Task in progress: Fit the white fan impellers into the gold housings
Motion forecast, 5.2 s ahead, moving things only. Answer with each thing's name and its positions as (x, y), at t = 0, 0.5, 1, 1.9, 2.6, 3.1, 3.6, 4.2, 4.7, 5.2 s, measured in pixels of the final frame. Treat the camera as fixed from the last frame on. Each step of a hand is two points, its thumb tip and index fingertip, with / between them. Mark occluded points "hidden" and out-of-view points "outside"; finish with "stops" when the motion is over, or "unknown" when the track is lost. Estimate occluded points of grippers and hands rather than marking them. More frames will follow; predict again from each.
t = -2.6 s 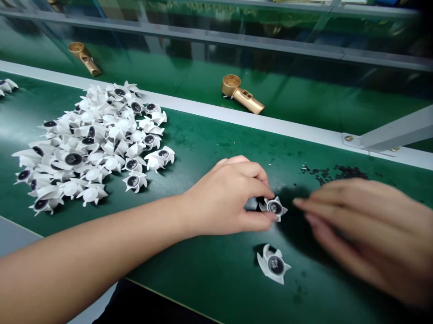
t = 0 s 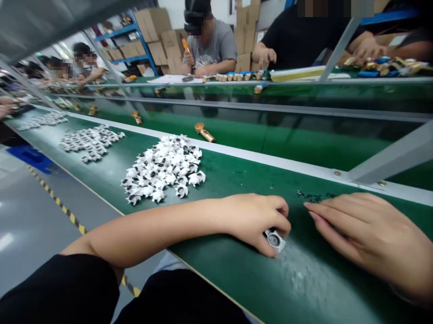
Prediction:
white fan impeller: (275, 239) (122, 150) (115, 150) (115, 150) (115, 150) (115, 150) (115, 150) hidden hidden hidden
pile of white fan impellers: (164, 167) (164, 167) (164, 167) (207, 195) (218, 200) stops
small bunch of white impellers: hidden hidden hidden (143, 152) (157, 156) (196, 163) hidden hidden hidden hidden
white fan impeller: hidden hidden hidden hidden (230, 152) (230, 152) (236, 149) (260, 127) (256, 124) (254, 118)
gold fan housing: hidden hidden hidden hidden hidden (364, 149) (364, 149) (364, 149) (364, 149) (303, 137)
left hand: (281, 255)/(287, 242) (133, 153)/(129, 149) (134, 199)/(119, 161) (195, 225)/(177, 174) (155, 147)/(162, 141) (195, 161)/(208, 154) (243, 153)/(235, 151) (265, 131)/(263, 127) (263, 129)/(258, 127) (261, 121)/(257, 124)

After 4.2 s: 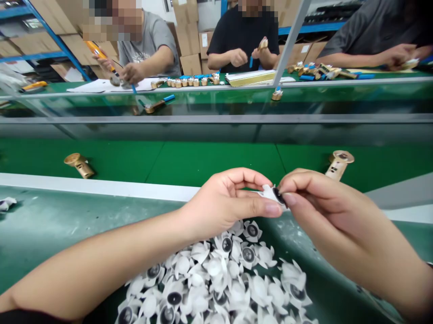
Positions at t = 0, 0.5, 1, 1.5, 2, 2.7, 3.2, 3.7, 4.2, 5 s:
white fan impeller: (272, 195) (258, 186) (251, 175) (248, 193) (240, 196) (255, 199) (285, 189) (197, 180) stops
gold fan housing: (339, 164) (339, 164) (289, 158) (288, 183) (283, 183) (285, 188) (286, 171) (226, 166) stops
white fan impeller: hidden hidden hidden hidden hidden hidden hidden (231, 215) (228, 212) (223, 209)
left hand: (286, 209)/(270, 188) (274, 196)/(259, 183) (265, 179)/(253, 174) (274, 203)/(254, 179) (271, 198)/(253, 178) (277, 202)/(246, 186) (260, 230)/(252, 203) (252, 232)/(229, 217) (249, 229)/(230, 218) (244, 229)/(227, 217)
right hand: (287, 195)/(283, 206) (284, 202)/(270, 190) (283, 165)/(290, 165) (282, 205)/(283, 206) (280, 207)/(274, 203) (285, 220)/(272, 201) (292, 184)/(292, 166) (339, 273)/(325, 248) outside/(337, 265) (334, 320)/(342, 262)

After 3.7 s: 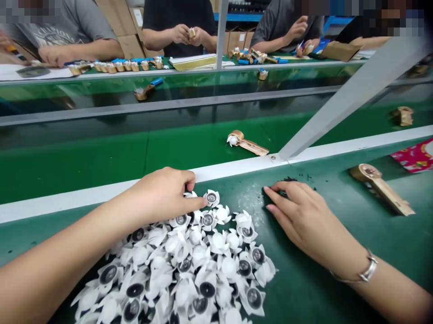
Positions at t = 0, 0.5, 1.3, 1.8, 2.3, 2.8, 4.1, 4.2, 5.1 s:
white fan impeller: (191, 195) (184, 195) (177, 195) (177, 190) (185, 184) (246, 203) (36, 236) outside outside
left hand: (208, 202)/(188, 196) (206, 200)/(188, 197) (202, 202)/(186, 197) (202, 198)/(189, 196) (215, 174)/(208, 175) (262, 251)/(254, 197) (66, 261)/(85, 231) (126, 244)/(128, 213) (218, 210)/(221, 192)
right hand: (274, 210)/(266, 195) (274, 250)/(272, 204) (275, 243)/(275, 200) (318, 235)/(313, 215) (302, 224)/(299, 226) (263, 215)/(261, 234) (292, 187)/(286, 178) (289, 191)/(287, 183) (265, 208)/(264, 210)

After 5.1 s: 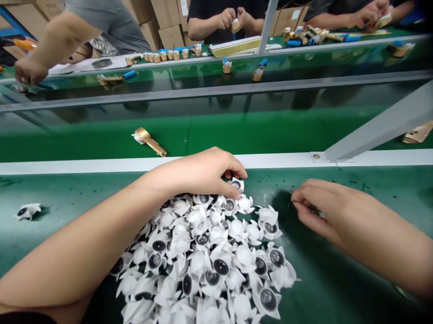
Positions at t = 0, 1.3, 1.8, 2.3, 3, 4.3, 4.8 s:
white fan impeller: (236, 185) (236, 186) (66, 188) (45, 188) stops
white fan impeller: hidden hidden hidden (180, 183) (181, 192) (250, 241) (223, 193)
left hand: (241, 197)/(247, 180) (234, 186)/(234, 191) (80, 191)/(60, 187) (198, 185)/(182, 181) (193, 215)/(195, 184) outside/(274, 233) (252, 233)/(241, 172)

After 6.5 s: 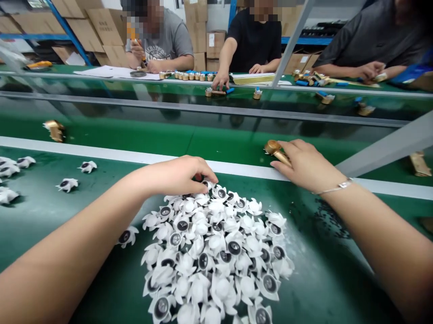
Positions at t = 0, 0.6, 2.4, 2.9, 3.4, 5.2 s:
gold fan housing: (277, 151) (165, 144) stops
white fan impeller: (207, 184) (204, 183) (267, 208) (269, 196) (273, 206) hidden
gold fan housing: (419, 164) (419, 164) (419, 164) hidden hidden (266, 149)
left hand: (209, 189)/(218, 183) (206, 188)/(205, 186) (281, 224)/(274, 196) (284, 216)/(281, 191) (293, 240)/(270, 192) (205, 187)/(220, 181)
right hand: (276, 161)/(275, 150) (315, 223)/(308, 219) (312, 240)/(295, 226) unknown

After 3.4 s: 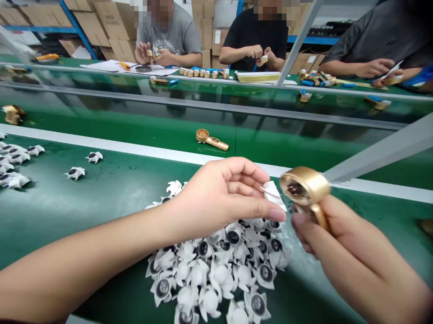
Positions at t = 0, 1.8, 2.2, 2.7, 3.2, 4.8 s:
white fan impeller: hidden (212, 176) (208, 172) (231, 148) (322, 244) hidden
left hand: (290, 226)/(270, 183) (207, 181)/(221, 176) (212, 180)/(212, 171) (240, 153)/(236, 146) (366, 297)/(325, 233) (137, 235)/(142, 209)

